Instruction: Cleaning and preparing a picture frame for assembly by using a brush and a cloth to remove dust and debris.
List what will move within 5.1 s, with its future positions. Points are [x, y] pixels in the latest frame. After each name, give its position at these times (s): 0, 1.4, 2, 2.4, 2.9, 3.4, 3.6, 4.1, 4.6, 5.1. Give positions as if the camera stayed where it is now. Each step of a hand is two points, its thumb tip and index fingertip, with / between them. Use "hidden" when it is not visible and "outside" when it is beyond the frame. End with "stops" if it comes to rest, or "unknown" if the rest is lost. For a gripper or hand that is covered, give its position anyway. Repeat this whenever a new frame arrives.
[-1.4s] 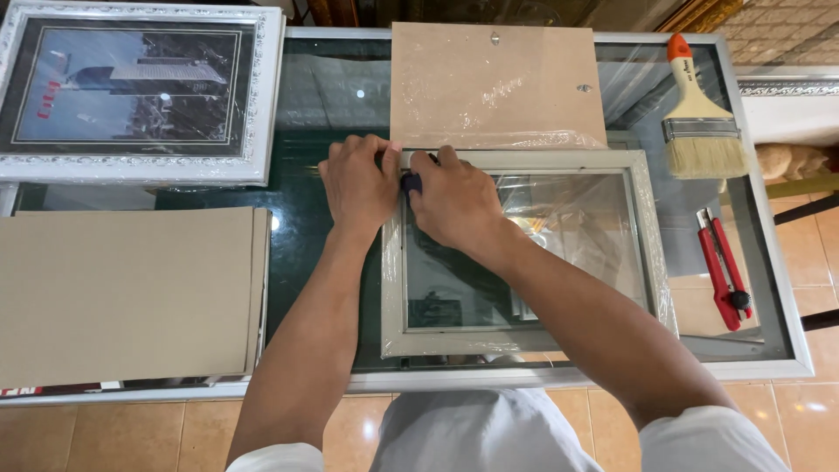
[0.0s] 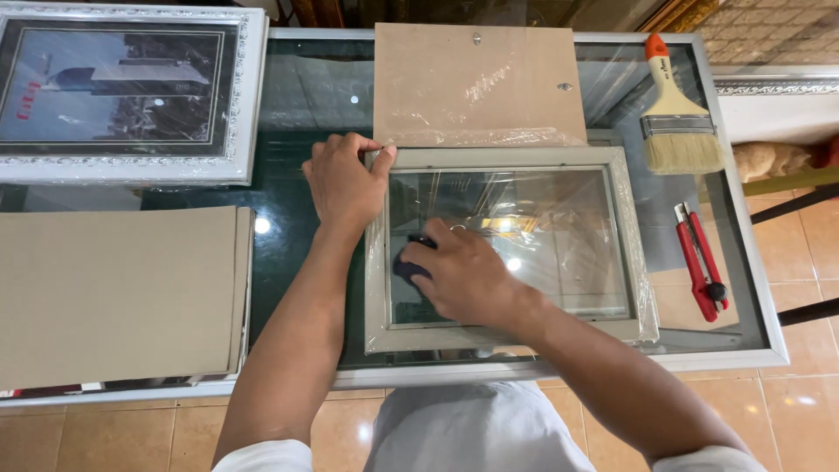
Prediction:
dark navy cloth with red and white print: [412, 258] [501, 186] [595, 197] [404, 183] [418, 306] [418, 182] [537, 191] [599, 282] [401, 284] [602, 249]
right hand: [415, 277]/[407, 259] [501, 207]/[516, 181] [596, 206]/[616, 191] [410, 203]/[412, 180] [428, 326]/[416, 311] [429, 195]/[426, 177] [541, 197]/[541, 180] [612, 306]/[593, 283] [417, 302]/[397, 290] [594, 259]/[614, 234]

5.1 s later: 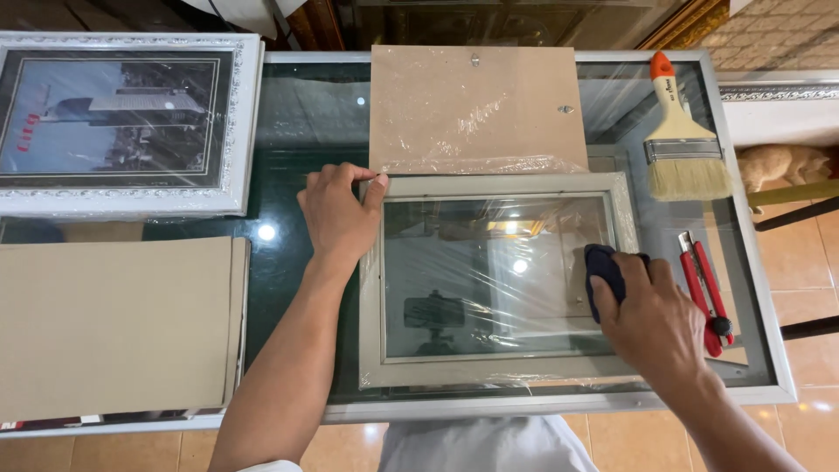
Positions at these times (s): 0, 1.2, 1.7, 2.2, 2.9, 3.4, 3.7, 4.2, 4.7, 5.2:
dark navy cloth with red and white print: [604, 275] [431, 246] [602, 231] [392, 223] [455, 298] [457, 330] [393, 252] [438, 219] [594, 210] [406, 230]
left hand: [385, 182]/[372, 182] [382, 180]/[370, 181] [375, 178]/[370, 186] [368, 183]/[370, 179] [421, 301]/[446, 233] [442, 321]/[457, 287] [377, 241]/[376, 226] [452, 220]/[425, 223] [600, 215]/[570, 206] [410, 220]/[387, 212]
right hand: [596, 286]/[618, 260] [421, 271]/[436, 250] [604, 239]/[627, 227] [401, 246]/[395, 223] [475, 287]/[455, 261] [479, 298]/[490, 267] [579, 188]/[597, 160] [601, 181]/[595, 172] [598, 187]/[589, 173] [608, 187]/[600, 173]

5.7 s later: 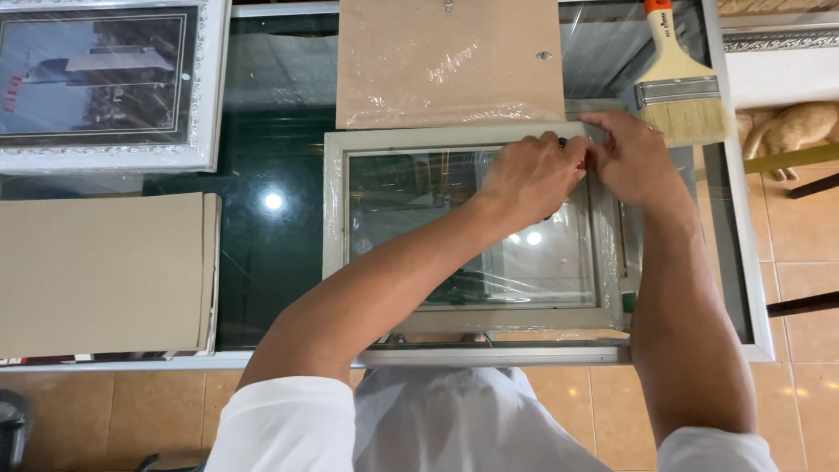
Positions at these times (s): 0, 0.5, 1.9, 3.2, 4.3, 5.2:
dark navy cloth with red and white print: [564, 164] [579, 258] [390, 238] [489, 186] [507, 168] [444, 206]
left hand: [576, 167]/[567, 148] [580, 275]/[581, 257] [393, 239]/[371, 241] [493, 197]/[487, 193] [518, 176]/[507, 173] [453, 210]/[429, 202]
right hand: [598, 155]/[587, 120] [590, 148]/[585, 125] [579, 140]/[587, 133] stops

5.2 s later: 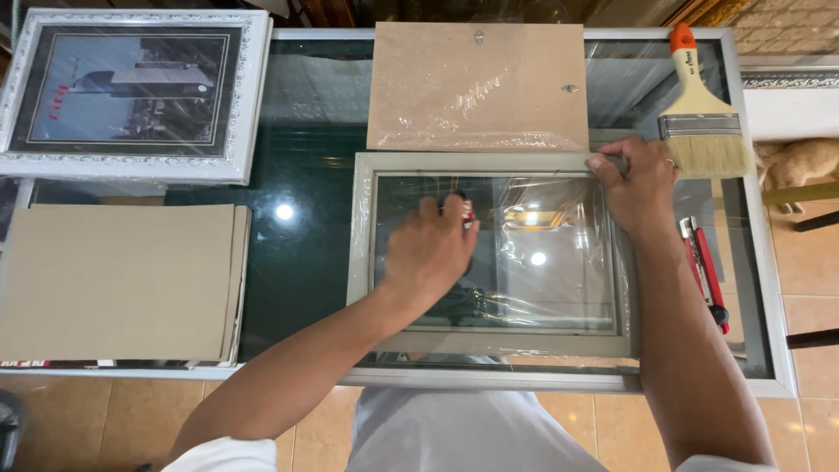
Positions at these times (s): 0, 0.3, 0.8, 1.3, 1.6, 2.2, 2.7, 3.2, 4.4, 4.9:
dark navy cloth with red and white print: [464, 220] [590, 201] [436, 235] [565, 223] [586, 235] [418, 235] [417, 238] [418, 237] [515, 269] [523, 231]
left hand: [473, 225]/[450, 216] [603, 215]/[585, 206] [442, 240]/[419, 230] [572, 237]/[557, 227] [594, 230]/[570, 218] [428, 233]/[399, 222] [424, 237]/[396, 222] [425, 237]/[395, 219] [522, 284]/[509, 265] [536, 241]/[513, 239]

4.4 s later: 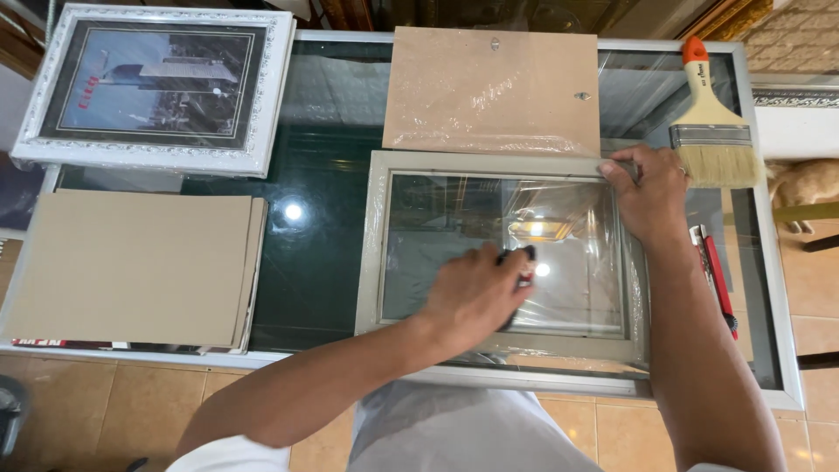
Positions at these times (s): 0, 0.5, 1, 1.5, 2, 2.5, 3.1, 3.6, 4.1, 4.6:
dark navy cloth with red and white print: [520, 269] [529, 232] [519, 231] [498, 206] [602, 232] [561, 209] [522, 202] [505, 280] [480, 281] [456, 193]
left hand: [527, 283]/[515, 264] [543, 242]/[520, 239] [528, 230]/[509, 216] [503, 203]/[479, 199] [605, 235]/[597, 220] [571, 208]/[560, 186] [532, 206]/[522, 180] [501, 303]/[504, 273] [476, 300]/[481, 273] [456, 205]/[457, 177]

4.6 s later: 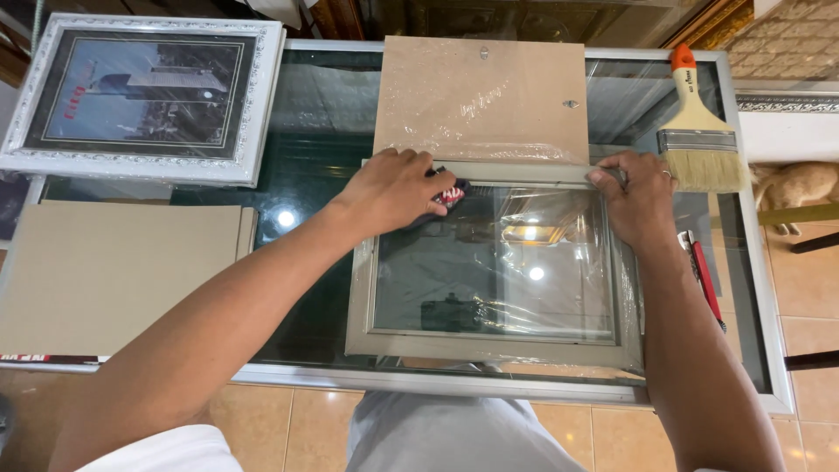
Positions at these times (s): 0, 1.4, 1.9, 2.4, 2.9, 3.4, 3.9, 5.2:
dark navy cloth with red and white print: [444, 198] [589, 204] [413, 205] [581, 219] [435, 225] [593, 266] [459, 305] [603, 270]
left hand: [445, 211]/[445, 182] [595, 220]/[580, 208] [422, 214]/[401, 206] [589, 227]/[575, 210] [443, 236]/[420, 227] [596, 284]/[591, 258] [440, 318]/[464, 300] [605, 277]/[604, 285]

